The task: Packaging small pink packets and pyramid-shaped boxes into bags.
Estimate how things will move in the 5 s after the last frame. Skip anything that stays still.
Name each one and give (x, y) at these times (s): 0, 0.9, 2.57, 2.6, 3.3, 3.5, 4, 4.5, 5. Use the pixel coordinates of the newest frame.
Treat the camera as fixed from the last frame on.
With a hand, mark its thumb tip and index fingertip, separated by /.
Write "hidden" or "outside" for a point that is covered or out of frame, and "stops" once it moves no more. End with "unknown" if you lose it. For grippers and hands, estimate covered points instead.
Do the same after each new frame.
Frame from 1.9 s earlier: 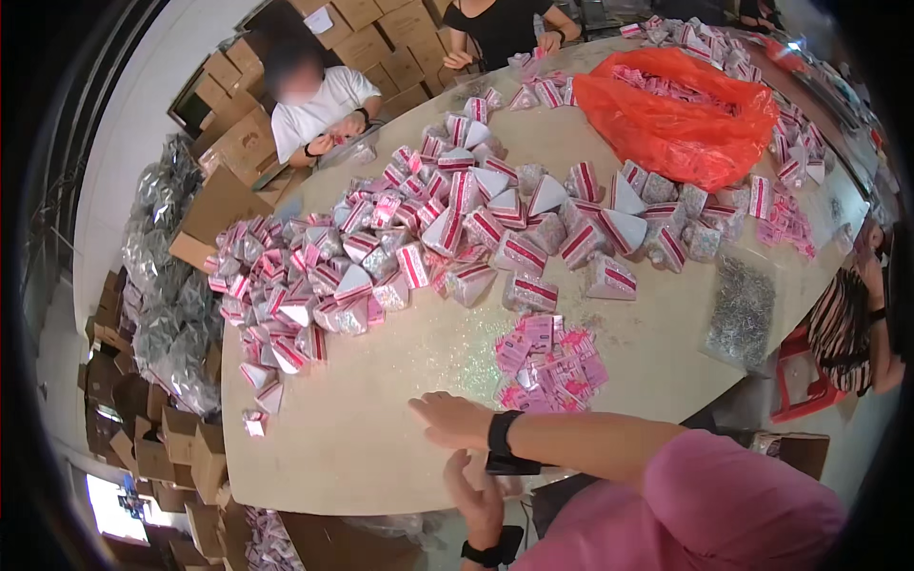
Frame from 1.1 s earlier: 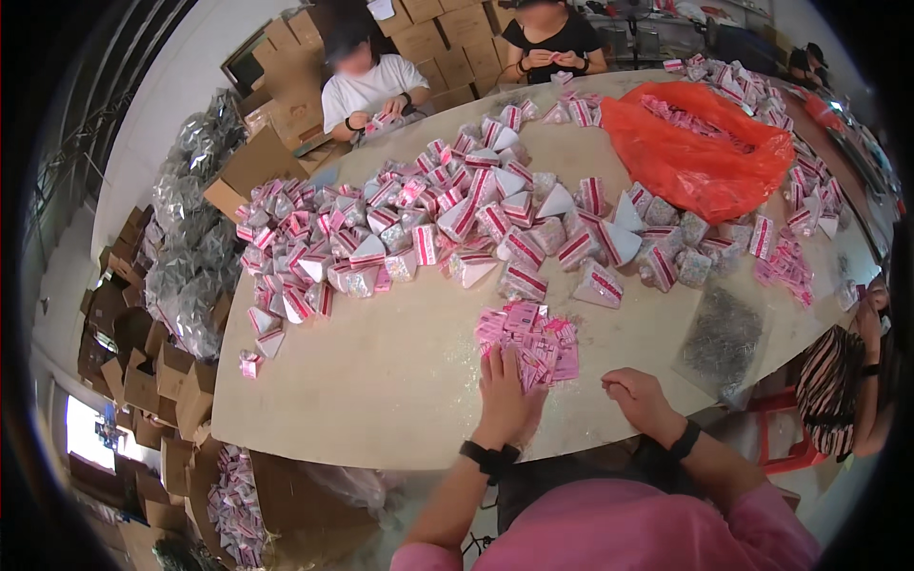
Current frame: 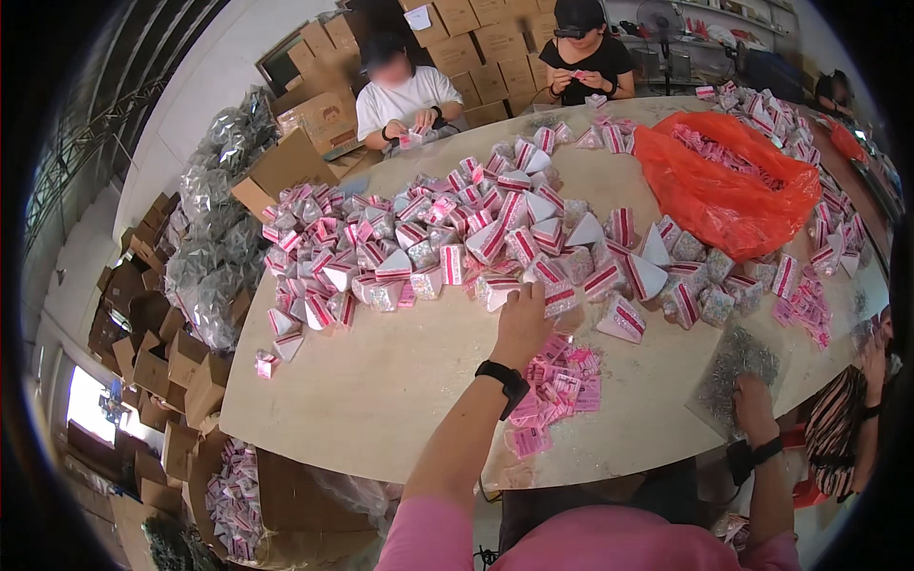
wrapped cake-slice toy with pink stripe: (557, 298) (551, 387) (609, 401) stops
left hand: (547, 322)/(539, 292) (544, 398)/(553, 383) (608, 419)/(588, 387) (612, 416)/(590, 384) (655, 427)/(657, 415) (636, 421)/(640, 432) (624, 423)/(614, 412) (587, 408)/(575, 387) (538, 458)/(522, 429)
right hand: (741, 394)/(740, 388) (738, 393)/(737, 387) (745, 371)/(746, 365) (744, 371)/(745, 365) (673, 396)/(677, 386) (663, 414)/(665, 403) (661, 426)/(659, 426) (661, 429)/(659, 433) (637, 442)/(636, 446)

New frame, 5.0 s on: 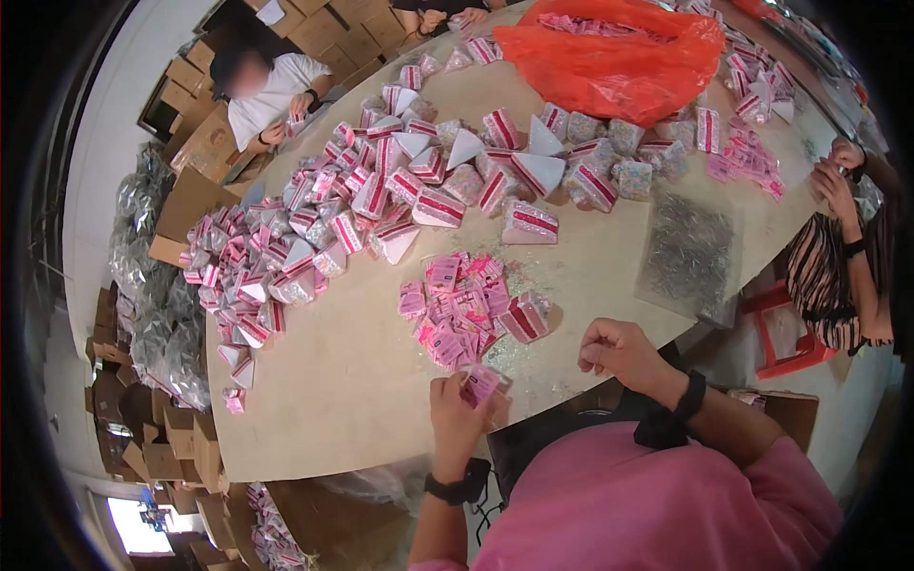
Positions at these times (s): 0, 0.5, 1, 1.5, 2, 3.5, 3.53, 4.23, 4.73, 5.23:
pink paper tag: (483, 385) (492, 384) (495, 372) (491, 373) (501, 374) (532, 368) (536, 366) (590, 405) (606, 411) hidden
left hand: (492, 397)/(464, 371) (487, 399)/(494, 363) (487, 395)/(490, 348) (486, 395)/(489, 349) (498, 396)/(500, 353) (512, 395)/(494, 368) (509, 394)/(493, 367) (533, 381)/(528, 363) (544, 411)/(540, 383) (544, 379)/(539, 397)
right hand: (584, 351)/(585, 355) (558, 365)/(558, 369) (545, 357)/(543, 363) (555, 345)/(554, 347) (549, 340)/(545, 344) (544, 334)/(542, 340) (544, 337)/(542, 342) (537, 378)/(539, 384) (549, 396)/(559, 405) (554, 395)/(552, 387)

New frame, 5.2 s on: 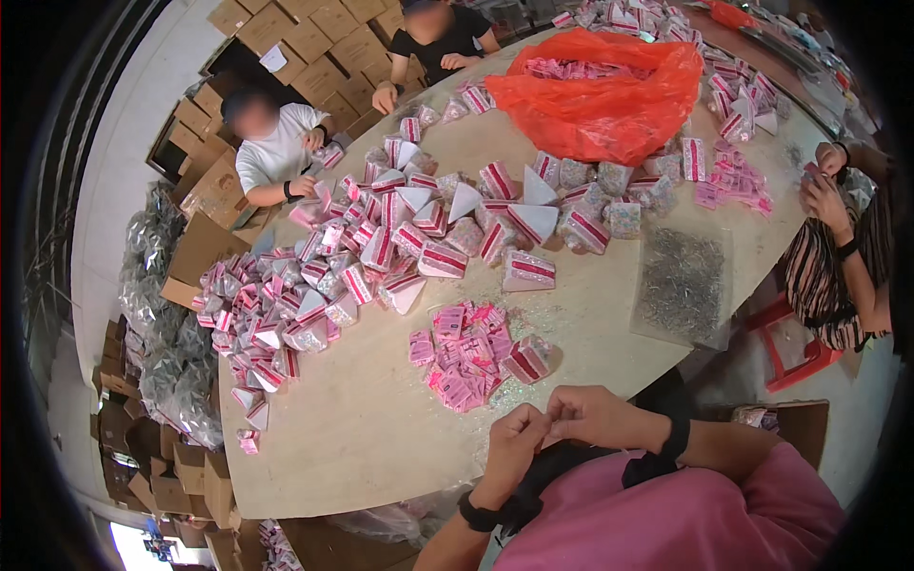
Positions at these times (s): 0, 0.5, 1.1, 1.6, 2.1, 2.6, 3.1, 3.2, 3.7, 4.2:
wrapped cake-slice toy with pink stripe: (528, 360) (528, 360) (528, 360) (534, 360) (516, 364) (505, 375) (508, 377) (509, 380) (514, 387) (473, 404)
left hand: (546, 416)/(542, 433) (479, 314)/(475, 307) (518, 290)/(521, 256) (535, 332)/(500, 328) (517, 388)/(512, 361) (524, 397)/(485, 367) (531, 401)/(480, 370) (532, 401)/(480, 370) (540, 404)/(488, 382) (464, 418)/(451, 401)
right hand: (556, 430)/(554, 423) (588, 397)/(584, 391) (617, 385)/(615, 385) (608, 387)/(608, 386) (586, 381)/(579, 376) (551, 400)/(541, 383) (553, 392)/(547, 384) (555, 391)/(549, 383) (545, 391)/(535, 362) (546, 405)/(536, 388)

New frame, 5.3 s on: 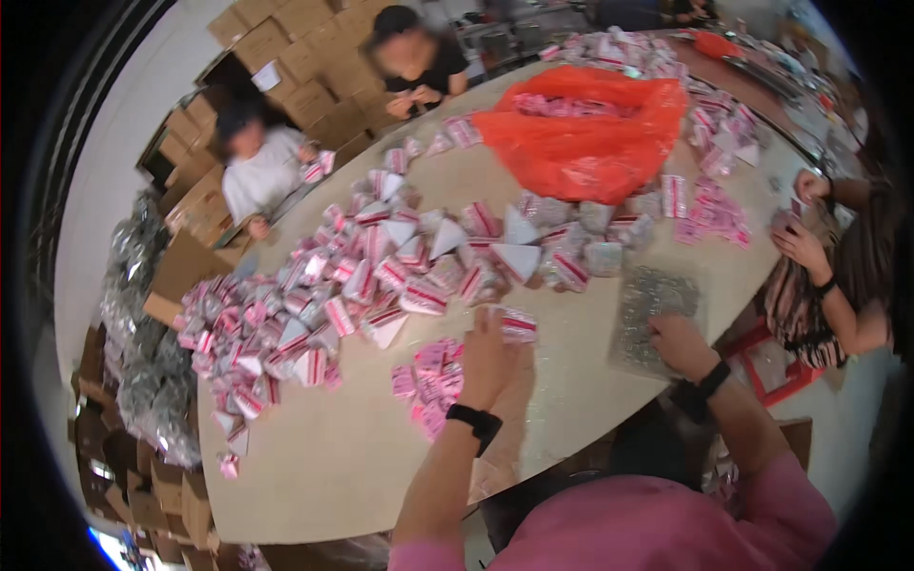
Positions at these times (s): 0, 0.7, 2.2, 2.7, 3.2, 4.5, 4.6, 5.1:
wrapped cake-slice toy with pink stripe: (514, 325) (517, 329) (531, 380) stops
pink paper tag: (403, 381) (403, 381) (403, 381) (404, 377) (394, 373) (545, 430) (543, 430) (532, 438)
left hand: (510, 342)/(497, 310) (515, 340)/(487, 309) (505, 388)/(479, 365) (407, 382)/(387, 375) (391, 379)/(395, 375) (539, 439)/(536, 413) (535, 442)/(531, 418) (517, 432)/(513, 436)
right hand: (655, 339)/(658, 329) (647, 316)/(656, 316) (658, 305)/(663, 310) (657, 305)/(656, 309) (655, 308)/(655, 307) (539, 410)/(536, 411) (538, 407)/(536, 408) (525, 416)/(523, 418)

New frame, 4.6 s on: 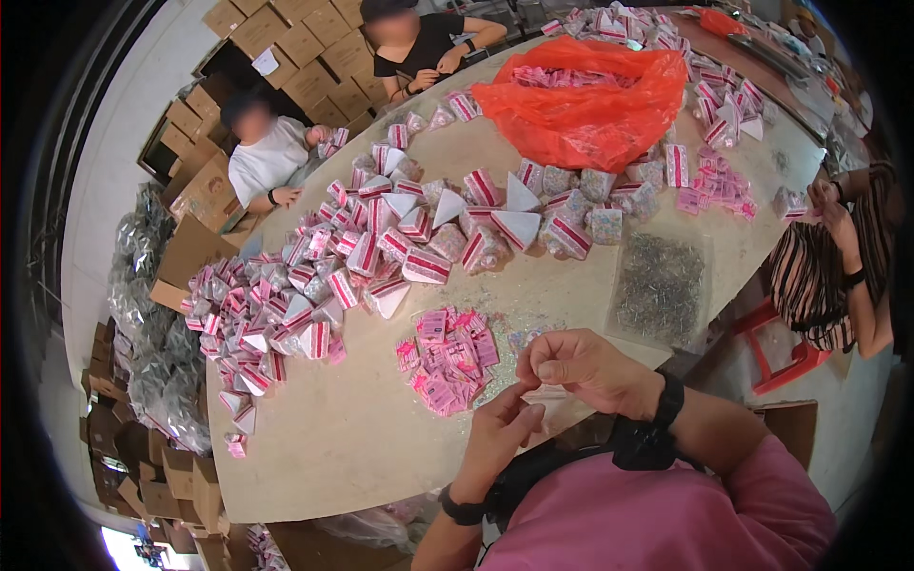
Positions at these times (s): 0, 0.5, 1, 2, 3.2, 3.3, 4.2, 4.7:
wrapped cake-slice toy with pink stripe: (524, 343) (524, 343) (524, 343) (524, 343) (493, 380) (490, 379) (484, 376) (482, 378)
pink paper tag: (544, 395) (533, 403) (583, 432) hidden hidden hidden hidden hidden
left hand: (536, 409)/(532, 385) (517, 397)/(513, 401) (527, 425)/(528, 381) (529, 405)/(530, 414) (518, 401)/(481, 365) (518, 401)/(476, 366) (517, 398)/(459, 373) (515, 396)/(461, 372)
right hand: (537, 370)/(536, 372) (525, 380)/(523, 382) (531, 414)/(534, 419) (557, 424)/(554, 416) (534, 395)/(521, 385) (532, 397)/(519, 387) stops

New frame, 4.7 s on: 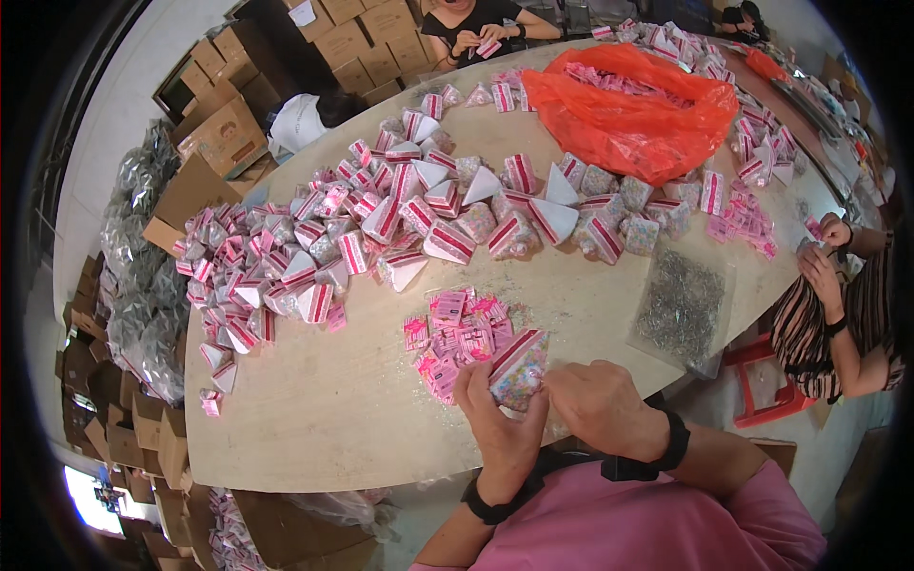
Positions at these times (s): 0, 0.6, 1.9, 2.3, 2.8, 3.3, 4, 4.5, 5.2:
wrapped cake-slice toy with pink stripe: (518, 371) (520, 386) (364, 335) (326, 317) stops
pink paper tag: hidden hidden (384, 356) (363, 353) (340, 349) stops
pink paper tag: hidden hidden (426, 323) (426, 323) (421, 322) (397, 311) (499, 381) (517, 386) (498, 415)
left hand: (538, 394)/(489, 361) (539, 405)/(497, 371) (437, 332)/(410, 317) (363, 335)/(350, 318) (425, 331)/(405, 319) (392, 314)/(397, 315) (499, 386)/(496, 362) (512, 394)/(509, 378) (504, 397)/(499, 387)
right hand: (555, 398)/(554, 389) (547, 398)/(526, 349) (684, 319)/(687, 312) (714, 279)/(715, 277) (697, 293)/(695, 295) (715, 285)/(718, 287) (542, 364)/(545, 362) (545, 362)/(544, 361) (526, 391)/(529, 388)

